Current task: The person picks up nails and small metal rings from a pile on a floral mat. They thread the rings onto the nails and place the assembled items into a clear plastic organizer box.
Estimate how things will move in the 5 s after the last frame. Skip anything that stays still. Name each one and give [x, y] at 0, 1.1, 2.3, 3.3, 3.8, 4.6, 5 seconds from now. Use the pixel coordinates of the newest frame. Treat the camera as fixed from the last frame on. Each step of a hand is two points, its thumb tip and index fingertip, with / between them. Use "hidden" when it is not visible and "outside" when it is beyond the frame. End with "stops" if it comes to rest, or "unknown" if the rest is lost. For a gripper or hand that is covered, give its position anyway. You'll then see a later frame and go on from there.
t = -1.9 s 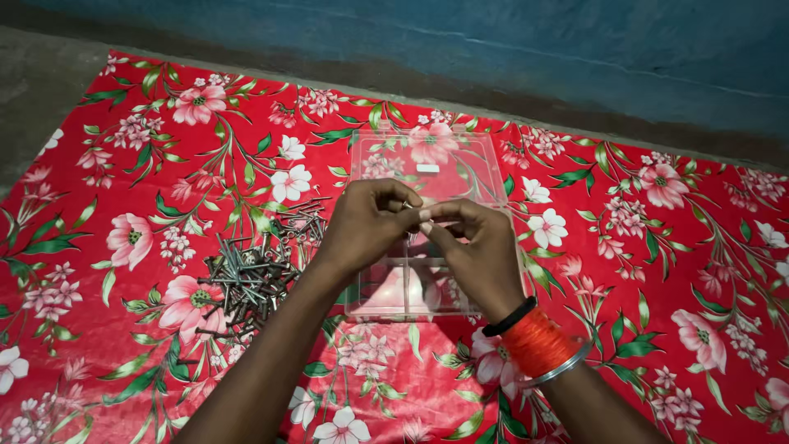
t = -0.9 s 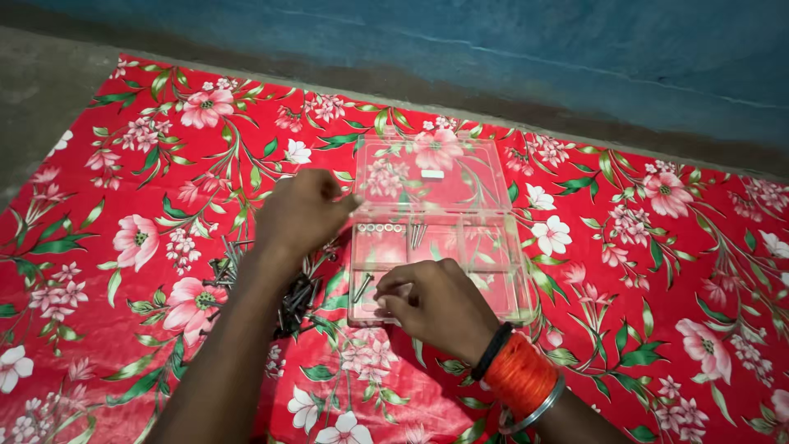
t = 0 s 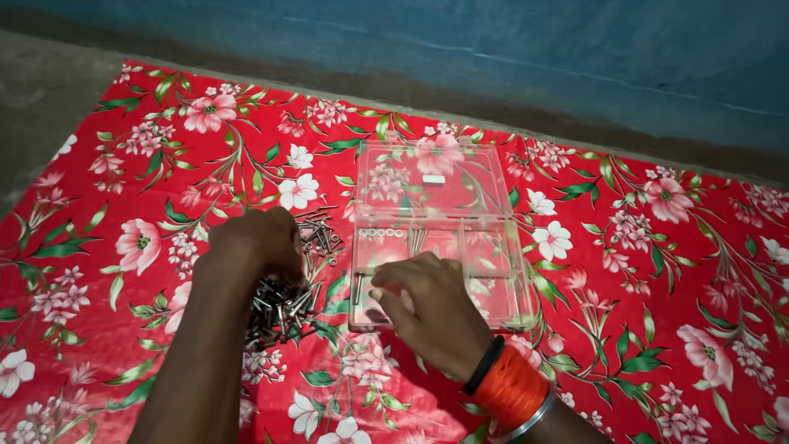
thin silver nail: hidden hidden hidden [404, 237] [418, 228] [405, 209] [410, 210]
left hand: [292, 287]/[284, 266] [364, 228]/[355, 235] [410, 260]/[402, 260] [412, 243]/[408, 233] [404, 227]/[413, 216] [406, 208]/[392, 192] [417, 227]/[429, 215]
right hand: [378, 296]/[380, 286] [392, 377]/[391, 383] [663, 356]/[676, 299] [425, 253]/[424, 225] [442, 240]/[423, 225] [424, 239]/[414, 212] [431, 228]/[429, 210]

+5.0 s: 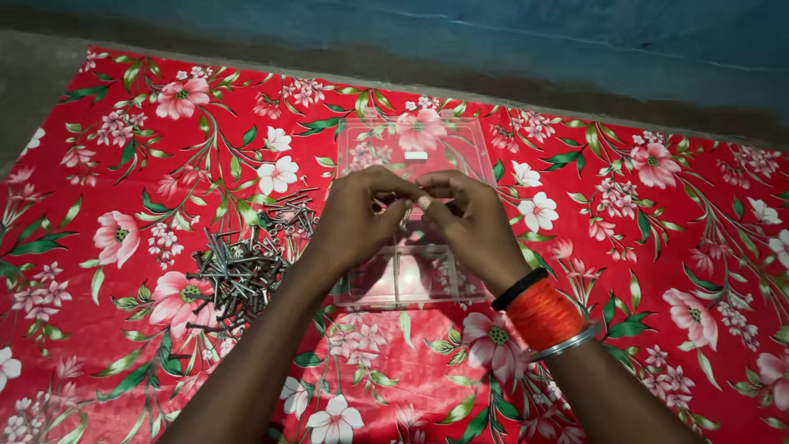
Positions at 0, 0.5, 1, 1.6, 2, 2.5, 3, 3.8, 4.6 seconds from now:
thin silver nail: [400, 185] [407, 186] [424, 191] [410, 193] [410, 195] [410, 193] [393, 177] [413, 192] [409, 193]
left hand: [408, 202]/[419, 190] [411, 193]/[402, 178] [415, 190]/[411, 206] [402, 181]/[403, 187] [410, 197]/[417, 181] [409, 204]/[409, 177] [408, 190]/[389, 171] [410, 200]/[410, 164] [410, 204]/[417, 187]

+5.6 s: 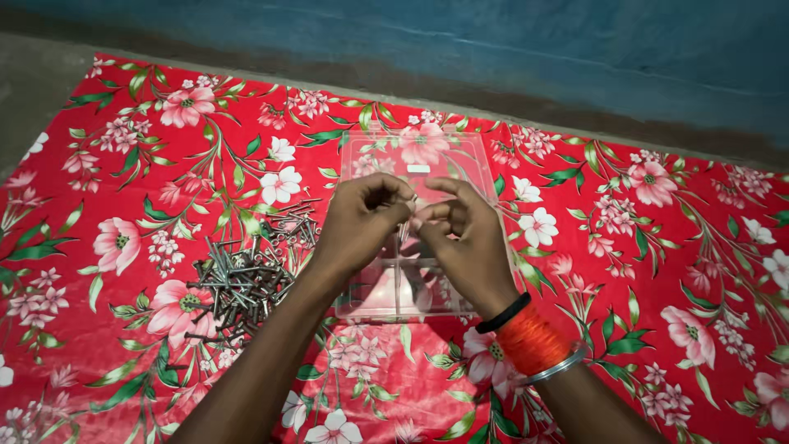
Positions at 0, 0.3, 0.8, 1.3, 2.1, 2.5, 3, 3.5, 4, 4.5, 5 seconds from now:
thin silver nail: [412, 206] [413, 201] [393, 183] [416, 197] [390, 177] [417, 190] [399, 190] [424, 202] [415, 200] [420, 198] [422, 199]
small metal ring: [415, 197] [412, 192] [407, 184] hidden hidden hidden hidden hidden [417, 203] [423, 194] hidden
left hand: [411, 206]/[413, 200] [409, 207]/[412, 201] [414, 199]/[405, 181] [412, 207]/[422, 185] [411, 193]/[403, 176] [414, 194]/[416, 185] [417, 204]/[413, 189] [413, 198]/[400, 172] [414, 186]/[403, 185] [420, 199]/[427, 178] [418, 201]/[425, 179]
right hand: [421, 224]/[425, 189] [425, 212]/[417, 197] [422, 217]/[422, 209] [433, 208]/[431, 187] [424, 214]/[419, 205] [428, 209]/[426, 186] [433, 206]/[425, 191] [433, 207]/[431, 199] [420, 215]/[422, 200] [422, 219]/[425, 180] [433, 201]/[423, 200]

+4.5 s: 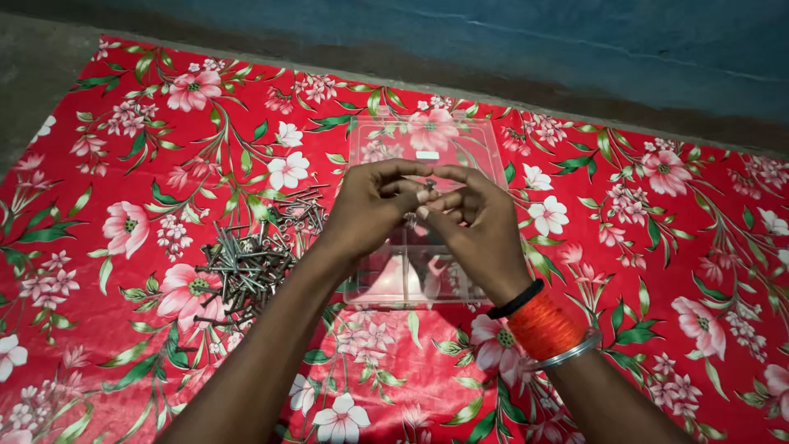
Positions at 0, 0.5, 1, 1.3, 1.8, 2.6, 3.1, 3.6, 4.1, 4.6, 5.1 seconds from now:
left hand: [425, 191]/[433, 170] [423, 193]/[431, 171] [421, 195]/[413, 170] [421, 190]/[418, 175] [425, 199]/[430, 182] [420, 191]/[426, 173] [424, 196]/[427, 182] [416, 190]/[409, 169] [429, 205]/[424, 196] [429, 204]/[426, 183] [425, 213]/[423, 205]
right hand: [427, 212]/[431, 172] [439, 194]/[429, 192] [436, 195]/[431, 197] [433, 199]/[430, 197] [438, 195]/[435, 185] [433, 196]/[433, 181] [440, 191]/[435, 185] [426, 206]/[423, 201] [431, 200]/[430, 198] [429, 203]/[424, 198] [435, 200]/[431, 195]

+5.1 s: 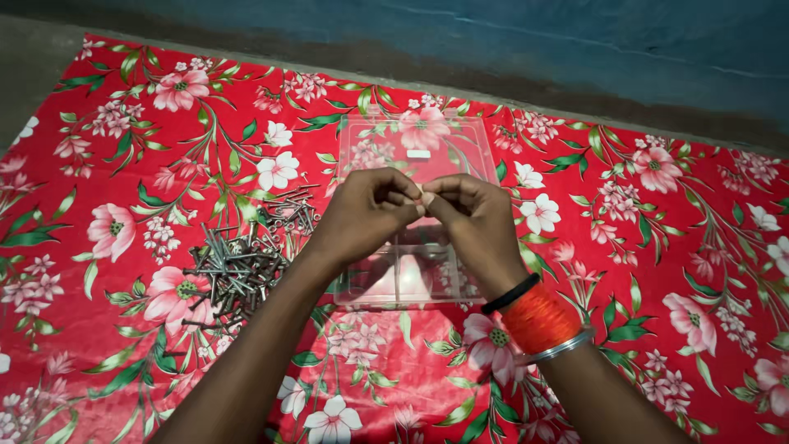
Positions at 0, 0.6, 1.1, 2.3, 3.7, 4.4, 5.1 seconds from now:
thin silver nail: hidden [411, 194] [408, 189] [414, 186] [400, 177] [416, 185] [430, 195]
left hand: [420, 210]/[417, 203] [406, 197]/[406, 192] [416, 203]/[418, 195] [410, 193]/[413, 184] [421, 200]/[409, 178] [419, 193]/[418, 180] [424, 205]/[444, 182]
right hand: [430, 198]/[426, 193] [434, 205]/[434, 195] [419, 216]/[427, 197] [429, 197]/[426, 189] [429, 196]/[425, 202] [428, 202]/[426, 198] [441, 194]/[435, 181]

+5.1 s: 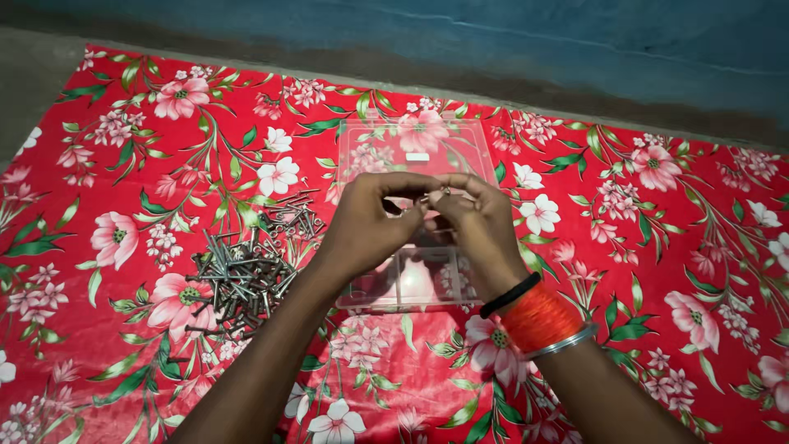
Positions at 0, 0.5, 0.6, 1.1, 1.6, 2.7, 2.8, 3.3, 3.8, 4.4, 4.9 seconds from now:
thin silver nail: [427, 197] [422, 188] [422, 189] hidden hidden [432, 195] [431, 195] [418, 185] [436, 184] [430, 190] hidden
left hand: [421, 207]/[440, 184] [414, 186]/[414, 187] [413, 186]/[409, 190] [418, 183]/[408, 217] [418, 181]/[411, 205] [425, 211]/[427, 191] [425, 205]/[424, 190] [412, 192]/[403, 157] [426, 207]/[429, 184] [413, 191]/[425, 183] [418, 190]/[412, 180]
right hand: [437, 196]/[431, 184] [434, 189]/[423, 196] [433, 190]/[424, 195] [429, 190]/[423, 197] [426, 197]/[422, 197] [445, 193]/[439, 184] [443, 190]/[435, 188] [430, 195]/[419, 199] [439, 191]/[425, 200] [439, 192]/[435, 191] [417, 206]/[423, 188]

